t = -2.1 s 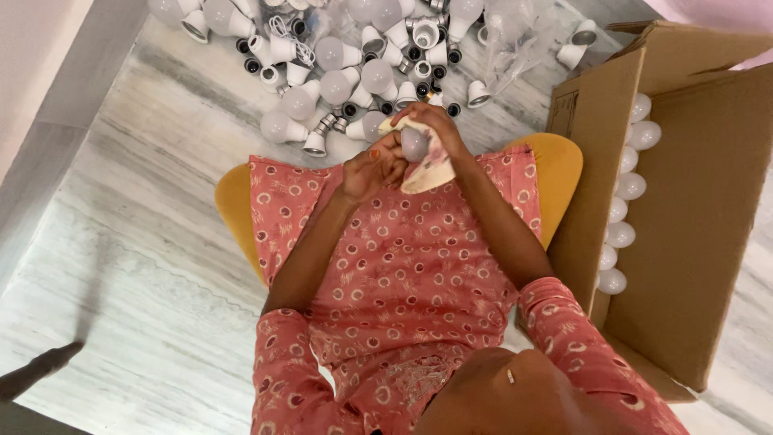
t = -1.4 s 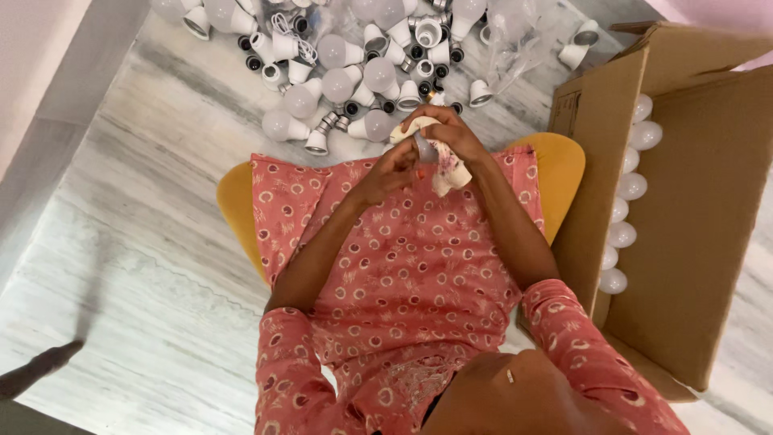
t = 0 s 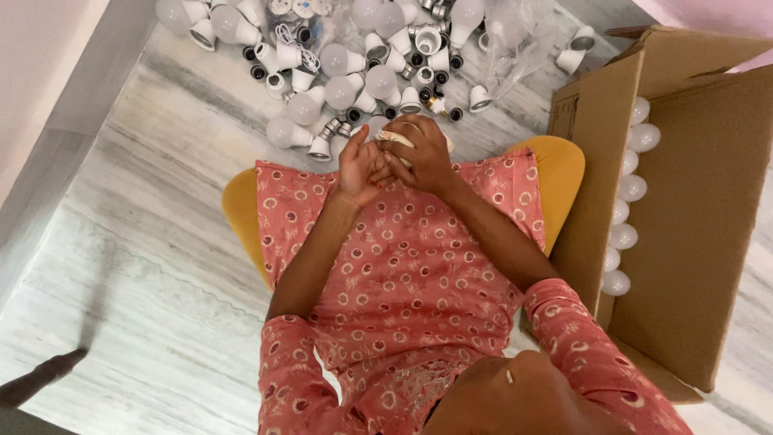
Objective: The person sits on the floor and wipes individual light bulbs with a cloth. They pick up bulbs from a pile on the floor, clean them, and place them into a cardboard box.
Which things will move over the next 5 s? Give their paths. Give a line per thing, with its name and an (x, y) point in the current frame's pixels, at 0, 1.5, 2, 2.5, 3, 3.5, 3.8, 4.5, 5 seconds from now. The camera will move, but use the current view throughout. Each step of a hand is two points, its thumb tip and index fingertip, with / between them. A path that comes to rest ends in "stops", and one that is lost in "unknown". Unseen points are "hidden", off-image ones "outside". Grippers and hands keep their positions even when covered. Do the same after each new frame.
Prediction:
frosted white bulb dome: hidden (400, 120) (407, 131) (413, 141) (415, 138) (418, 134) (419, 132) (414, 125) (411, 121)
cream floral cloth: (396, 139) (416, 148) (417, 148) (434, 170) (401, 155) (415, 137) (440, 160) (408, 130) (429, 157)
left hand: (366, 128)/(393, 149) (409, 158)/(408, 134) (387, 144)/(406, 141) (398, 145)/(408, 139) (401, 144)/(405, 137) (385, 139)/(409, 149) (415, 161)/(422, 139) (379, 136)/(405, 124) (425, 164)/(410, 137)
right hand: (393, 151)/(387, 140) (420, 102)/(397, 109) (404, 143)/(393, 124) (417, 106)/(400, 116) (404, 131)/(393, 111) (400, 132)/(393, 128) (426, 105)/(404, 110) (395, 152)/(394, 138) (415, 105)/(396, 110)

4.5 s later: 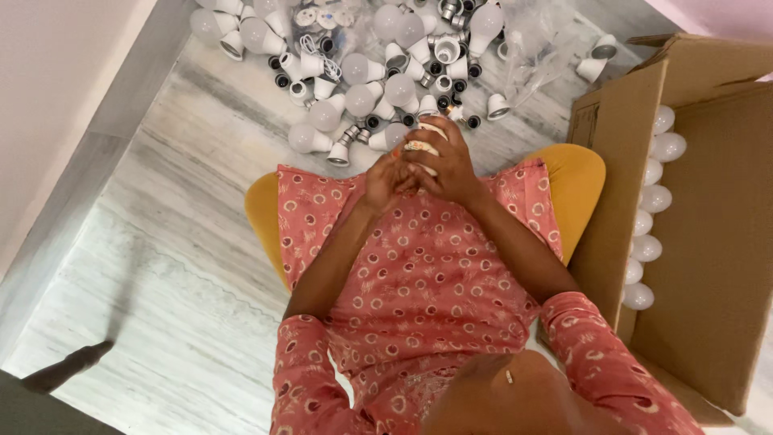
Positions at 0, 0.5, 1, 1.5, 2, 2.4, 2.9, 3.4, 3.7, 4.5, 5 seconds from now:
frosted white bulb dome: (430, 140) (427, 136) (430, 144) (431, 154) (437, 134) (408, 140) (402, 147) (385, 128) (387, 132) (394, 154) (389, 161)
cream floral cloth: (424, 145) (445, 171) (444, 173) (446, 178) (448, 157) (456, 141) (423, 135) (443, 133) (404, 139) (404, 180) (398, 184)
left hand: (396, 151)/(421, 139) (440, 178)/(427, 152) (436, 169)/(434, 163) (417, 162)/(432, 154) (452, 176)/(435, 150) (407, 144)/(413, 144) (410, 156)/(375, 109) (373, 127)/(359, 110) (384, 132)/(366, 113) (393, 139)/(398, 137) (385, 133)/(401, 140)
right hand: (411, 166)/(410, 153) (431, 121)/(413, 126) (437, 130)/(424, 126) (435, 124)/(419, 129) (454, 119)/(441, 112) (459, 114)/(446, 103) (433, 141)/(426, 118) (444, 125)/(451, 112) (403, 155)/(407, 125) (392, 186)/(392, 178) (384, 185)/(387, 177)

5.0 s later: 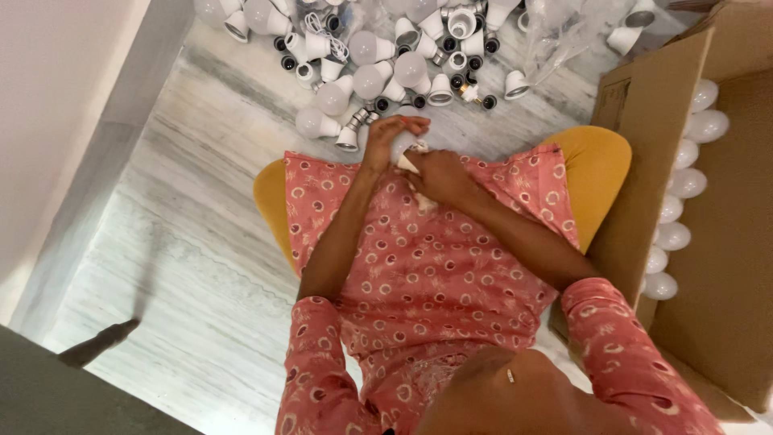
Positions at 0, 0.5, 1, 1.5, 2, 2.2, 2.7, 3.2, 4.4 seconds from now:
frosted white bulb dome: (405, 145) (417, 113) (421, 105) (423, 105) (424, 97) (415, 113) (427, 105) (444, 101) (433, 127)
cream floral cloth: (414, 169) (435, 158) (433, 153) (432, 151) (438, 146) (432, 163) (446, 154) (454, 154) (441, 166)
left hand: (401, 115)/(417, 123) (407, 116)/(405, 85) (287, 165)/(280, 166) (261, 162)/(257, 167) (417, 115)/(419, 77) (412, 98)/(416, 90) (420, 113)/(424, 82) (433, 116)/(437, 82) (427, 107)/(434, 100)
right hand: (400, 171)/(403, 161) (423, 131)/(418, 129) (423, 125)/(421, 122) (421, 124)/(420, 117) (428, 130)/(423, 116) (423, 146)/(419, 126) (433, 146)/(428, 111) (442, 141)/(437, 119) (423, 151)/(428, 142)

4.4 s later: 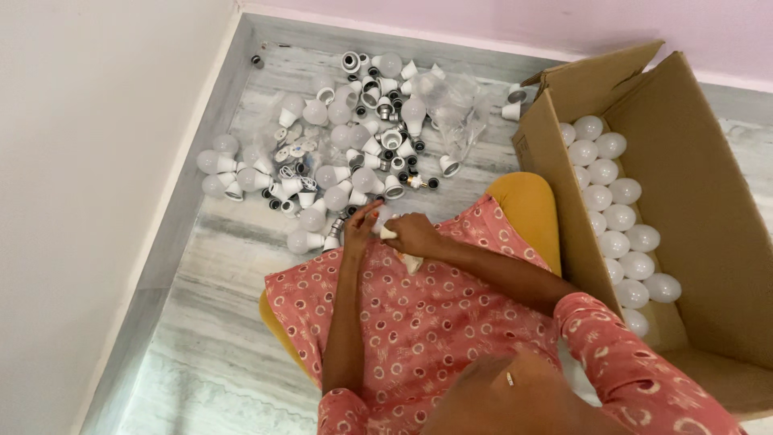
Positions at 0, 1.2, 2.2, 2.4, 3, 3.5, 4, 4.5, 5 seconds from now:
frosted white bulb dome: (385, 220) (381, 220) (371, 205) (384, 215) (378, 226) (376, 209) (374, 196) stops
cream floral cloth: (402, 248) (392, 244) (396, 239) (394, 251) (390, 258) (404, 242) (411, 225) (395, 242) (392, 242)
left hand: (375, 207)/(379, 201) (367, 203)/(377, 196) (356, 203)/(374, 190) (375, 202)/(387, 195) (371, 208)/(369, 194) (368, 208)/(375, 193) (358, 210)/(372, 188) (367, 206)/(371, 185) (364, 213)/(369, 185)
right hand: (383, 240)/(385, 233) (384, 241)/(388, 234) (379, 230)/(378, 226) (380, 240)/(384, 233) (380, 254)/(383, 244) (385, 237)/(381, 228) (392, 217)/(383, 209) (384, 236)/(380, 217) (386, 235)/(376, 216)

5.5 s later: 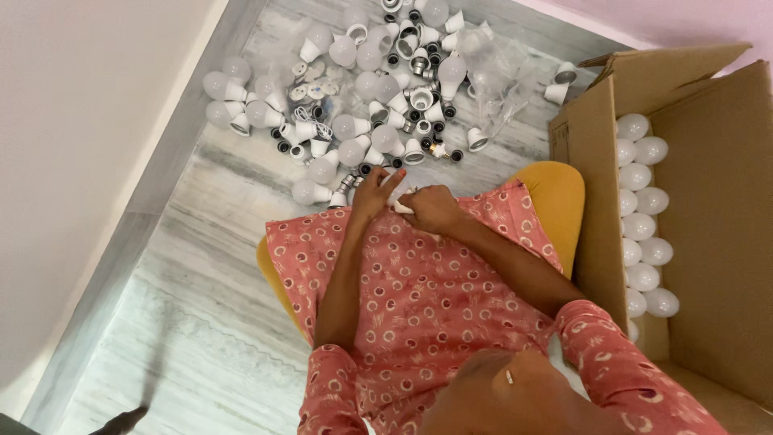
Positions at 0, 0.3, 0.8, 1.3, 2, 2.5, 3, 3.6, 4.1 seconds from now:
frosted white bulb dome: (395, 187) (393, 176) (395, 179) (396, 176) (401, 171) (393, 183) hidden hidden (398, 176)
cream floral cloth: (403, 205) (425, 210) (430, 206) (414, 212) (439, 200) (414, 213) (413, 235) (420, 231) (401, 222)
left hand: (399, 175)/(395, 180) (391, 168)/(402, 160) (393, 174)/(399, 167) (399, 173)/(407, 166) (383, 172)/(394, 150) (392, 172)/(403, 159) (405, 183)/(409, 175) (409, 176)/(399, 188) (392, 163)/(401, 163)
right hand: (402, 216)/(407, 207) (405, 190)/(398, 199) (406, 189)/(397, 196) (405, 198)/(396, 194) (411, 188)/(402, 187) (402, 202)/(397, 203) (397, 222)/(394, 218) (409, 223)/(407, 211) (396, 223)/(393, 190)

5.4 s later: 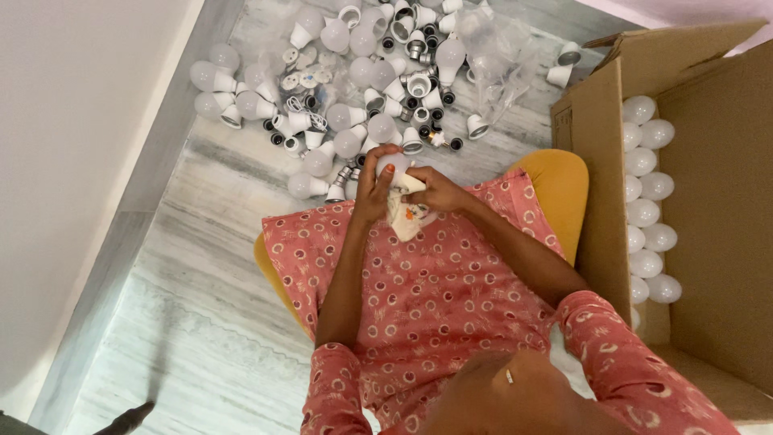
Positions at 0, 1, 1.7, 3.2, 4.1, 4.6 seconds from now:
frosted white bulb dome: (393, 169) (393, 169) hidden (417, 164) (685, 161) (637, 313)
cream floral cloth: (407, 208) (427, 145) (410, 152) (393, 155) (412, 165) (417, 176)
left hand: (392, 164)/(395, 151) (391, 165)/(394, 167) (400, 175)/(416, 155) (402, 174)/(391, 153) (402, 174)/(405, 154) (409, 184)/(416, 175)
right hand: (401, 198)/(394, 182) (422, 150)/(414, 135) (413, 163)/(401, 148) (426, 143)/(409, 144) (671, 170)/(680, 144) (623, 318)/(645, 306)

